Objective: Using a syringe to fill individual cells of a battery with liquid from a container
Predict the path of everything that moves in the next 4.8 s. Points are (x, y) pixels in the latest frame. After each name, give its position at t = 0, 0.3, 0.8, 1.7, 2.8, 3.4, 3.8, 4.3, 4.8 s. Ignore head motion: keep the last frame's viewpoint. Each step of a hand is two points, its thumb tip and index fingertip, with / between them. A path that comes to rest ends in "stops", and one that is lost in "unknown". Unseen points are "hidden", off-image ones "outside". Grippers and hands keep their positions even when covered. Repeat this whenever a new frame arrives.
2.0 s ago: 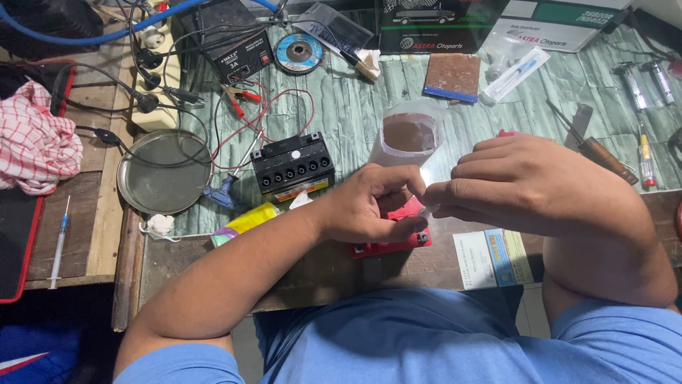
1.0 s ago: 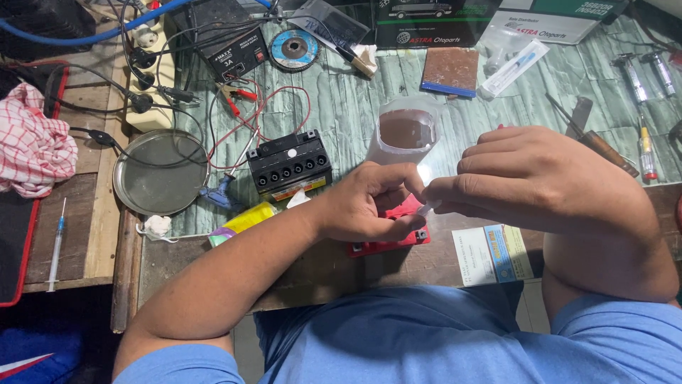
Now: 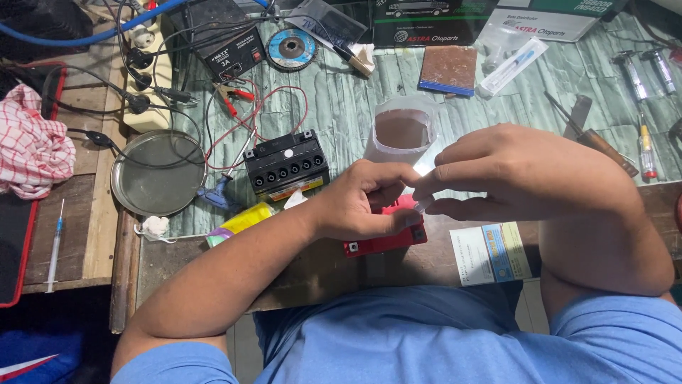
clear plastic syringe with blue needle hub: (424, 204) (425, 205) (423, 205) (425, 204) (428, 201) (427, 202) (425, 207) (418, 213) (504, 100)
left hand: (420, 217)/(420, 203) (419, 219)/(413, 221) (421, 218)/(426, 213) (422, 220)/(420, 208) (423, 219)/(428, 206) (421, 216)/(422, 208) (417, 217)/(428, 197) (386, 190)/(396, 190) (377, 183)/(377, 187)
right hand: (435, 216)/(423, 196) (433, 214)/(418, 200) (436, 215)/(427, 201) (440, 214)/(419, 193) (440, 204)/(424, 186) (441, 209)/(419, 193) (437, 220)/(425, 200) (425, 227)/(407, 207) (498, 90)/(507, 75)

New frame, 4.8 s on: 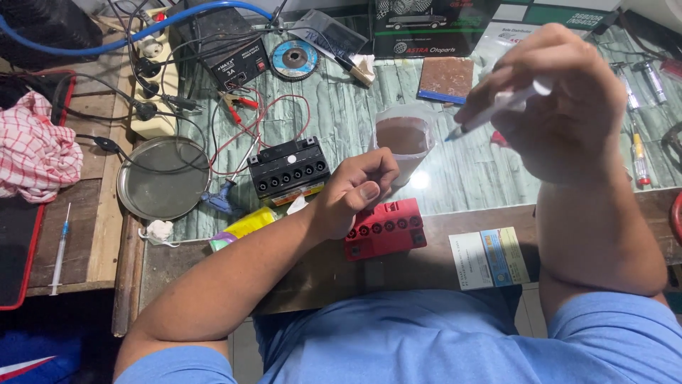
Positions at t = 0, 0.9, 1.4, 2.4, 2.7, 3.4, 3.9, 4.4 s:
clear plastic syringe with blue needle hub: (499, 108) (462, 82) (459, 86) (432, 194) (416, 207) (418, 209) (416, 209) (427, 196)
left hand: (379, 187)/(378, 192) (384, 191)/(383, 198) (387, 193)/(378, 200) (385, 187)/(379, 194) (387, 187)/(382, 195) (391, 189)/(382, 196) stops
right hand: (493, 99)/(501, 84) (466, 62)/(478, 28) (463, 59)/(469, 37) (446, 198)/(439, 179) (429, 215)/(422, 202) (435, 216)/(422, 202) (435, 218)/(419, 205) (447, 198)/(436, 185)

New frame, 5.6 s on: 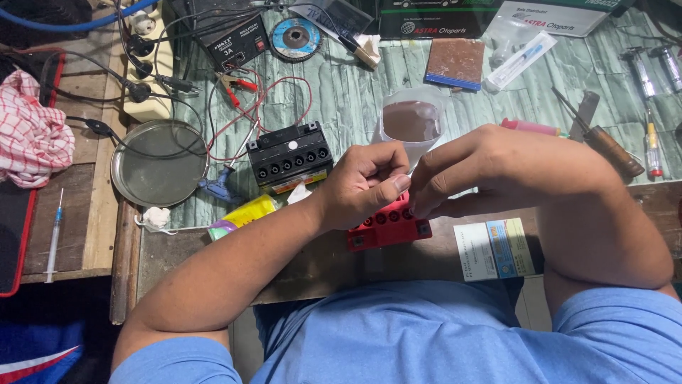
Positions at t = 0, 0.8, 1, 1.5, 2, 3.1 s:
clear plastic syringe with blue needle hub: (413, 208) (415, 205) (416, 202) (422, 203) stops
left hand: (406, 180)/(391, 187) (405, 190)/(399, 190) (401, 198)/(413, 189) (419, 199)/(428, 194) (420, 206)/(433, 190) (422, 215)/(433, 197)
right hand: (438, 219)/(418, 213) (429, 221)/(416, 208) (429, 226)/(412, 206) (441, 211)/(413, 197) (444, 214)/(417, 200) (440, 222)/(418, 205)

